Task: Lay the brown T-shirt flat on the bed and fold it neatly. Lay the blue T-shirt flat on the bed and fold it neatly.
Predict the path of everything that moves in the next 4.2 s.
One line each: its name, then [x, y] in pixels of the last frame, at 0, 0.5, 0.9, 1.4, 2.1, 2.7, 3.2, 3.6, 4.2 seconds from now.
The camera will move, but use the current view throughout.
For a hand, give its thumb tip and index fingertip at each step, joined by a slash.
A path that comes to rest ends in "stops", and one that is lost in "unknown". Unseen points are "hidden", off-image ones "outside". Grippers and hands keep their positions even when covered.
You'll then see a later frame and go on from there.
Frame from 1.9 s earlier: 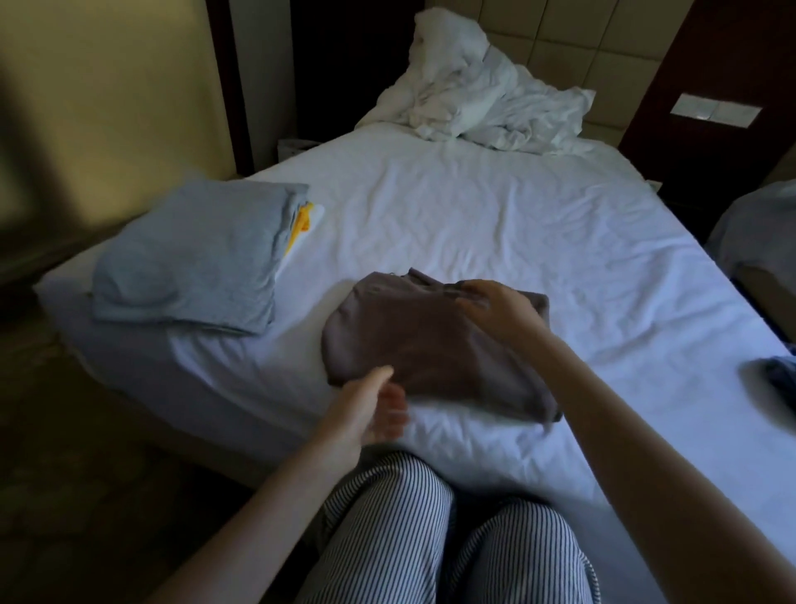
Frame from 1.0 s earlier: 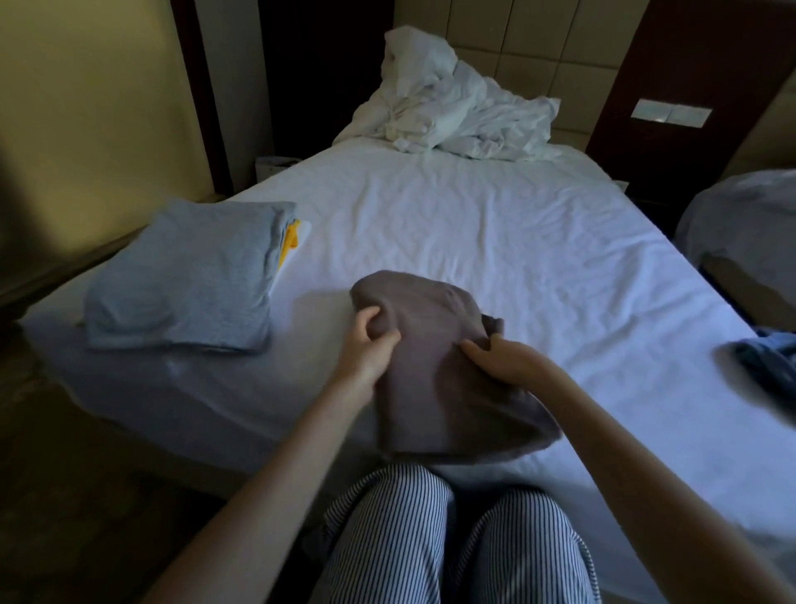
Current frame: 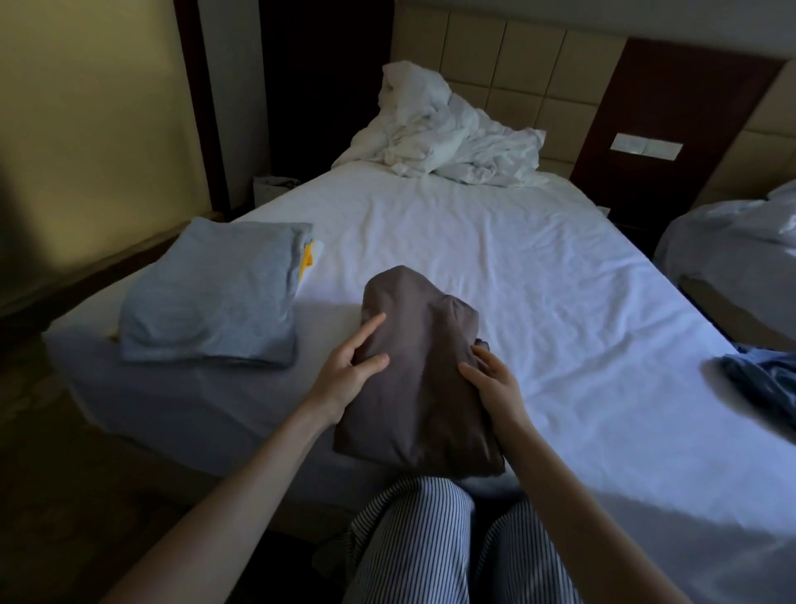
brown T-shirt: [418, 374] [308, 293] [237, 299] [258, 311] [261, 322] [248, 295] [249, 279] [240, 267] [240, 267]
left hand: [388, 358]/[384, 312] [262, 258]/[260, 214] [186, 246]/[177, 234] [246, 262]/[241, 242] [283, 246]/[274, 235] [202, 292]/[196, 268] [256, 306]/[254, 293] [397, 334]/[392, 336] [696, 389]/[686, 390]
right hand: [458, 366]/[463, 347] [345, 271]/[350, 252] [277, 255]/[285, 246] [210, 298]/[244, 266] [211, 300]/[248, 271] [210, 311]/[240, 273] [274, 321]/[275, 293] [427, 344]/[422, 325] [732, 416]/[721, 400]

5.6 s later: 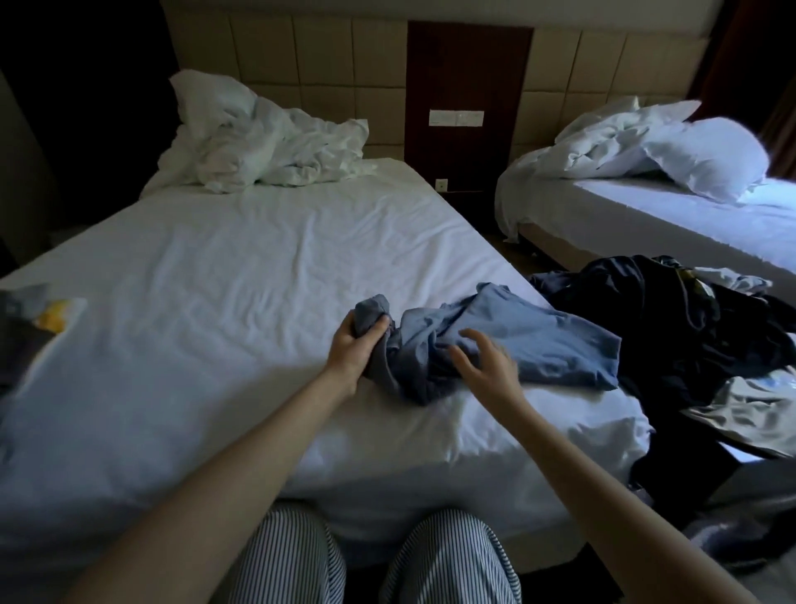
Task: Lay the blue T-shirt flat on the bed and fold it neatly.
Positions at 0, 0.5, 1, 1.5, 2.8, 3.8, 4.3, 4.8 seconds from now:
blue T-shirt: [491, 342] [403, 360] [411, 351] [397, 327] [263, 211] [238, 163] [241, 225] [227, 257]
left hand: [389, 319]/[383, 313] [305, 303]/[312, 297] [345, 231]/[343, 237] [408, 110]/[407, 124] [189, 144]/[178, 133] [67, 16]/[77, 13] [52, 76]/[78, 77] [68, 140]/[75, 152]
right hand: [447, 348]/[456, 333] [450, 320]/[453, 362] [404, 218]/[411, 224] [353, 156]/[353, 71] [423, 59]/[436, 95] [439, 19]/[417, 35] [424, 82]/[425, 97] [411, 122]/[405, 132]

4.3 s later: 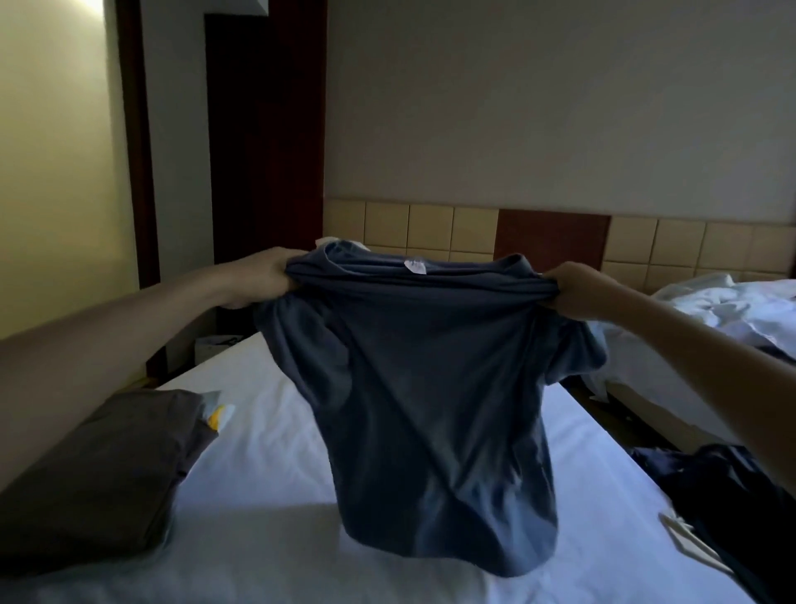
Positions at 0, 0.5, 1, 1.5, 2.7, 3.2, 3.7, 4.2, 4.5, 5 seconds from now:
blue T-shirt: [433, 399] [417, 416] [406, 473] [405, 326] [396, 474] [401, 487] [397, 530] [399, 521] [398, 524] [390, 526]
left hand: [317, 285]/[327, 284] [309, 316]/[308, 322] [313, 417]/[316, 408] [323, 294]/[320, 291] [307, 549]/[305, 553] [280, 560]/[297, 544] outside/[300, 600] [242, 499]/[236, 489] [257, 509]/[246, 507] [251, 516]/[216, 529]
right hand: [541, 296]/[541, 304] [528, 319]/[522, 324] [505, 423]/[518, 419] [487, 296]/[486, 295] [476, 546]/[478, 530] [517, 549]/[514, 552] outside outside outside outside

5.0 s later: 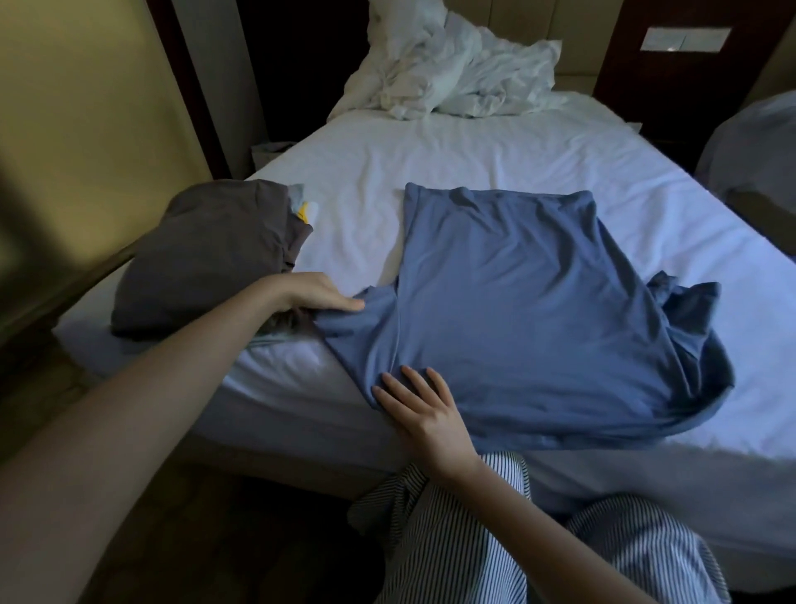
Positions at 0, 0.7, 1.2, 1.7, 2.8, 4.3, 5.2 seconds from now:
blue T-shirt: [522, 321] [527, 321] [547, 322] [542, 322] [520, 295] [535, 319] [525, 323]
left hand: [369, 305]/[336, 315] [374, 308]/[349, 312] [445, 219]/[454, 238] [465, 326]/[460, 297] [746, 325]/[695, 322] [531, 299]/[538, 304] [464, 355]/[444, 347]
right hand: [388, 402]/[379, 383] [407, 412]/[401, 409] [402, 476]/[391, 443] [400, 476]/[395, 468] [680, 402]/[722, 382] [673, 407]/[658, 385] [660, 439]/[634, 393]

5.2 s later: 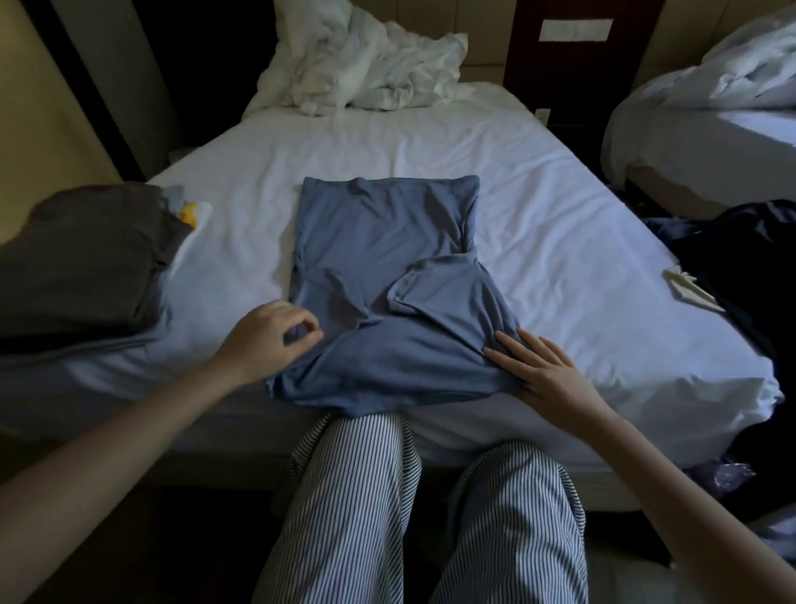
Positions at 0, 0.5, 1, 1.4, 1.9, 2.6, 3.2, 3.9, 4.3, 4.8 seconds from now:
blue T-shirt: [391, 296] [387, 274] [370, 354] [383, 297] [388, 302] [386, 294] [372, 283] [366, 299] [366, 313] [425, 310]
left hand: [323, 331]/[314, 327] [281, 320]/[292, 317] [285, 331]/[283, 366] [278, 204]/[272, 225] [296, 224]/[276, 219] [268, 242]/[265, 245] [248, 300]/[250, 317] [232, 324]/[235, 328] [243, 343]/[241, 339] [405, 245]/[397, 247]
right hand: [506, 384]/[488, 348] [512, 331]/[502, 329] [535, 338]/[500, 352] [484, 185]/[477, 216] [463, 226]/[465, 228] [483, 239]/[512, 239] [492, 297]/[494, 305] [482, 322]/[499, 353] [498, 338]/[511, 380] [520, 349]/[522, 333]

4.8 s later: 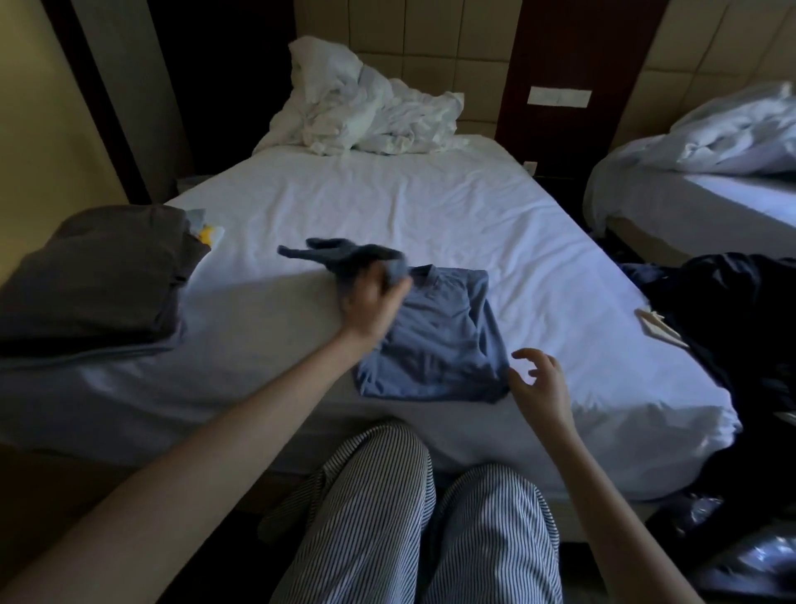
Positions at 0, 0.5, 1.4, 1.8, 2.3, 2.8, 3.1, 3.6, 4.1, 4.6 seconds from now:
blue T-shirt: [425, 330] [438, 315] [436, 337] [437, 337] [434, 330] [434, 335] [372, 317] [134, 230] [126, 263] [138, 277]
left hand: [412, 271]/[403, 274] [473, 329]/[467, 322] [483, 266]/[483, 269] [486, 274]/[490, 254] [414, 306]/[414, 290] [406, 289]/[401, 288] [326, 251]/[340, 248] [57, 148]/[91, 163] [146, 257]/[139, 230] [171, 232]/[171, 221]
right hand: [508, 371]/[511, 357] [482, 342]/[479, 332] [466, 373]/[470, 347] [467, 379]/[474, 348] [475, 347]/[472, 349] [452, 306]/[458, 308] [400, 279]/[394, 264] [173, 197]/[188, 184] [82, 306]/[134, 254] [90, 303]/[139, 260]

